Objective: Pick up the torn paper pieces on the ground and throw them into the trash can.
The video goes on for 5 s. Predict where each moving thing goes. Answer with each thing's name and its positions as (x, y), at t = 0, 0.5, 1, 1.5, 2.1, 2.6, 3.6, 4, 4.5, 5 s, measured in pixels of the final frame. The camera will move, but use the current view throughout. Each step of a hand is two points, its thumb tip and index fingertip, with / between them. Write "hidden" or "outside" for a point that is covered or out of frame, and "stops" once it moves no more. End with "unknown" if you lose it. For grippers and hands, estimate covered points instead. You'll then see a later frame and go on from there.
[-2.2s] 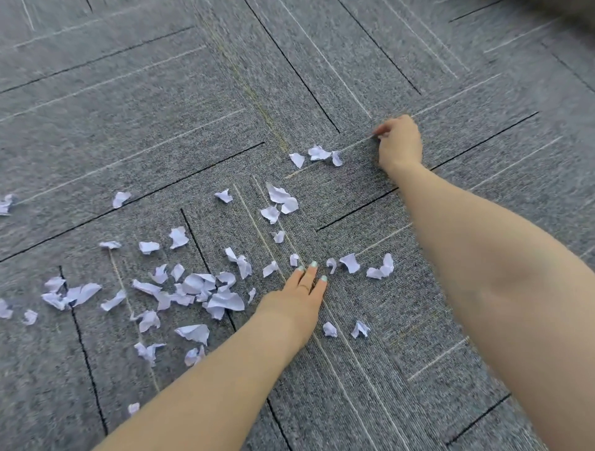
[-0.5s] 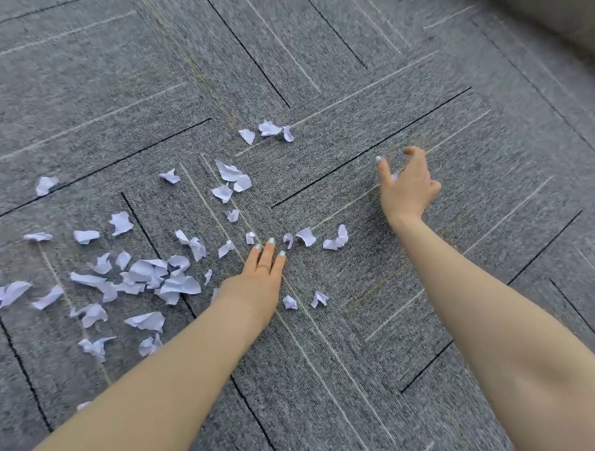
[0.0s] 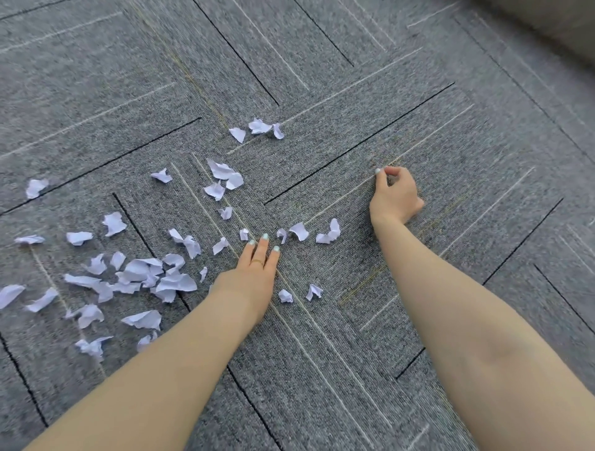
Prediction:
small bunch of torn paper scraps: (259, 128) (259, 128) (243, 118) (266, 126) (266, 138) hidden hidden hidden hidden hidden
crumpled white paper scrap: (314, 292) (314, 292) (314, 292) (314, 292) (314, 292) (314, 292) (314, 292) (314, 292) (314, 292) (284, 297)
left hand: (237, 290)/(276, 237) (244, 294)/(274, 235) (251, 297)/(275, 237) (246, 297)/(277, 237) (185, 299)/(232, 238) unknown
right hand: (384, 167)/(384, 172) (293, 113)/(287, 115) (239, 118)/(256, 117) (282, 126)/(281, 121) (256, 144)/(253, 158) unknown

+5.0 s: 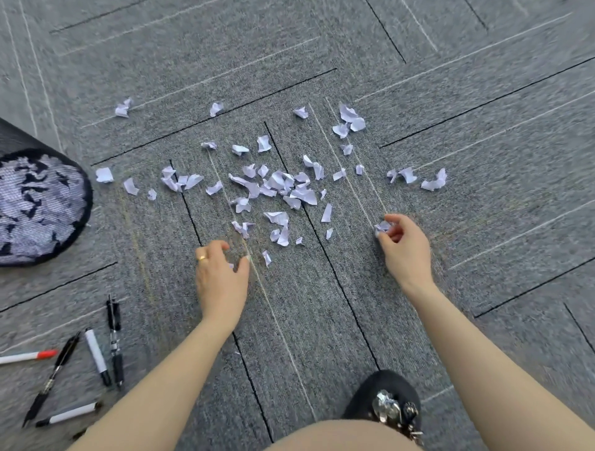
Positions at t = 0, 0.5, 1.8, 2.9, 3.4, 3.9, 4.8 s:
curled white paper scraps: (435, 181) (435, 181) (435, 181) (425, 169) hidden hidden hidden
handful of torn paper scraps: (294, 189) (294, 189) (294, 189) (294, 189) (294, 189) (287, 194) (198, 87)
handful of torn paper scraps: (276, 219) (276, 219) (276, 219) (276, 219) (276, 219) (282, 214) (36, 42)
left hand: (245, 256)/(229, 248) (238, 261)/(235, 250) (288, 251)/(288, 231) (299, 232)/(300, 237) (282, 233)/(284, 239) (278, 222)/(279, 192) (32, 31)/(26, 46)
right hand: (378, 230)/(382, 215) (294, 243)/(299, 221) (328, 216)/(330, 203) (413, 164)/(411, 166) (391, 175)/(389, 173) (302, 209)/(305, 170) (185, 95)/(190, 117)

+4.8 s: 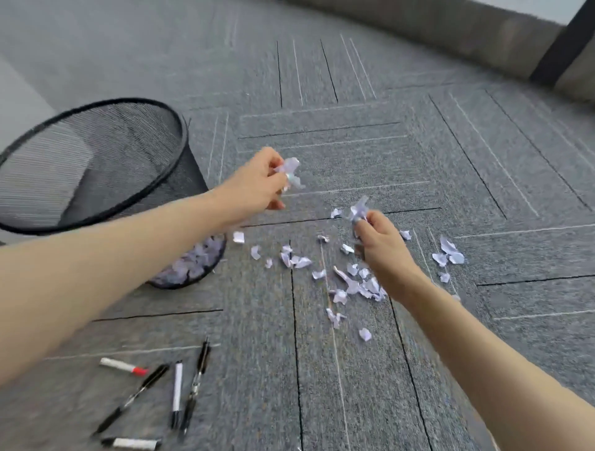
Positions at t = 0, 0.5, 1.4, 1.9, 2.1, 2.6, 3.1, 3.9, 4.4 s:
handful of torn paper scraps: (359, 210) (110, 107) hidden hidden hidden hidden hidden hidden hidden
handful of torn paper scraps: (290, 172) (118, 181) hidden hidden hidden hidden hidden hidden hidden
crumpled white paper scrap: (270, 197) (270, 197) (270, 197) (270, 197) (270, 197) (269, 195) hidden hidden (143, 175)
square white paper scrap: (239, 237) (239, 237) (239, 237) (239, 237) (239, 237) (239, 237) (237, 243) (260, 254) (133, 181)
left hand: (291, 167)/(284, 173) (101, 179)/(111, 180) (115, 99)/(113, 87) (258, 319)/(236, 277) (269, 327)/(233, 278) (268, 329)/(235, 282) (267, 330)/(235, 283) (268, 328)/(235, 278) (268, 311)/(254, 274)
right hand: (354, 215)/(347, 228) (116, 124)/(107, 129) (172, 149)/(161, 139) (287, 212)/(285, 209) (276, 209)/(278, 200) (267, 197)/(278, 191) (244, 247)/(246, 250) (257, 258)/(258, 263) (154, 158)/(138, 171)

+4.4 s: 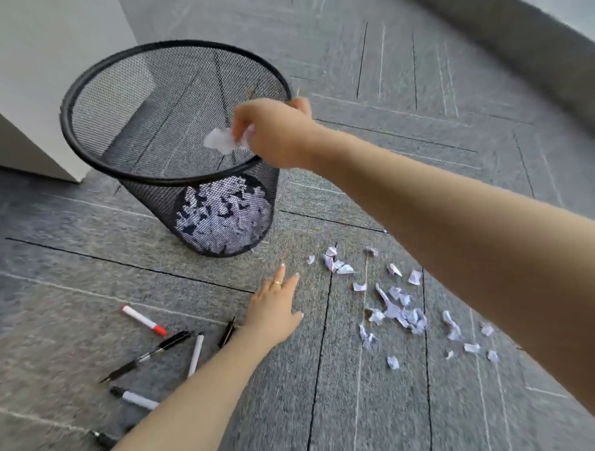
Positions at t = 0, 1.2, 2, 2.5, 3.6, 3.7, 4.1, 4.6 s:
small bunch of torn paper scraps: (336, 262) (348, 269) (362, 278) (353, 270) hidden hidden hidden hidden
handful of torn paper scraps: (407, 314) (407, 314) (401, 305) (412, 319) (415, 332) hidden hidden hidden
left hand: (302, 310)/(296, 266) (350, 274)/(348, 276) (365, 276)/(362, 274) (352, 290)/(359, 285) (340, 292)/(341, 296) (322, 286)/(328, 287) (328, 307)/(312, 302) (348, 292)/(351, 289)
right hand: (254, 123)/(230, 132) (370, 360)/(390, 320) (383, 320)/(390, 288) (404, 306)/(409, 316) (412, 330)/(413, 326) (412, 336)/(412, 332) (425, 345)/(413, 337) (410, 339)/(413, 326)

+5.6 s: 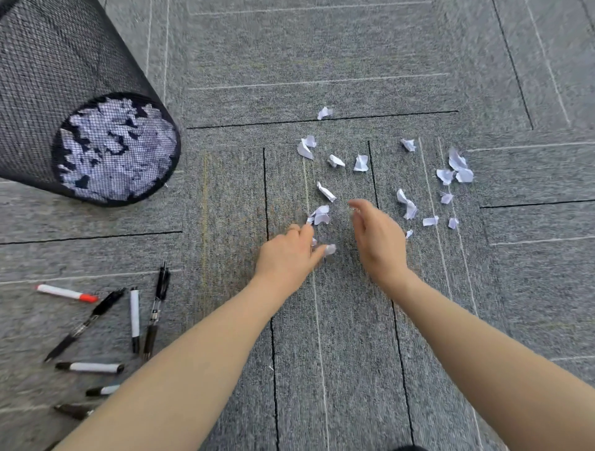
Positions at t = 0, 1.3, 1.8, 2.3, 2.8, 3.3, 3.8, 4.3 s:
crumpled white paper scrap: (324, 113) (324, 113) (324, 113) (324, 113) (328, 112) (303, 150) (303, 236) hidden
left hand: (324, 241)/(304, 233) outside outside (258, 183)/(257, 153) (249, 234)/(273, 188) (250, 234)/(275, 188) (240, 221)/(277, 186) (311, 219)/(298, 161)
right hand: (352, 209)/(350, 199) outside outside (373, 125)/(362, 126) (327, 112)/(328, 102) (294, 163)/(296, 163) (296, 237)/(288, 228) (336, 219)/(333, 219)

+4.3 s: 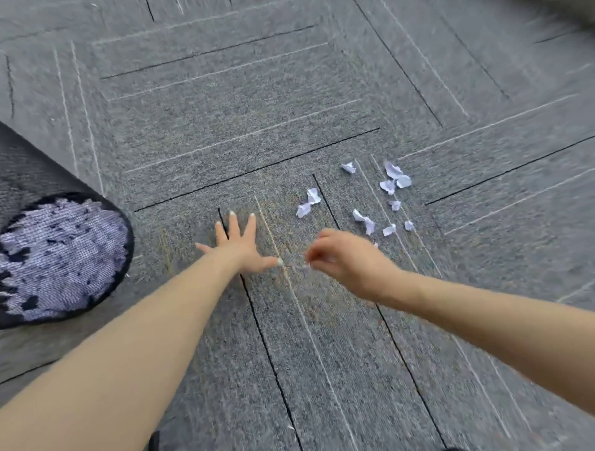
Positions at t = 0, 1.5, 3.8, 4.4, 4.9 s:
long white paper scrap: (364, 221) (364, 221) hidden (375, 228) (362, 236)
left hand: (283, 264)/(254, 212) (294, 270)/(251, 213) (341, 269)/(340, 254) (385, 249)/(367, 210) (367, 242)/(371, 242)
right hand: (307, 261)/(304, 260) (351, 171)/(348, 174) (310, 178)/(301, 173) (391, 228)/(407, 211) (402, 229)/(397, 231)

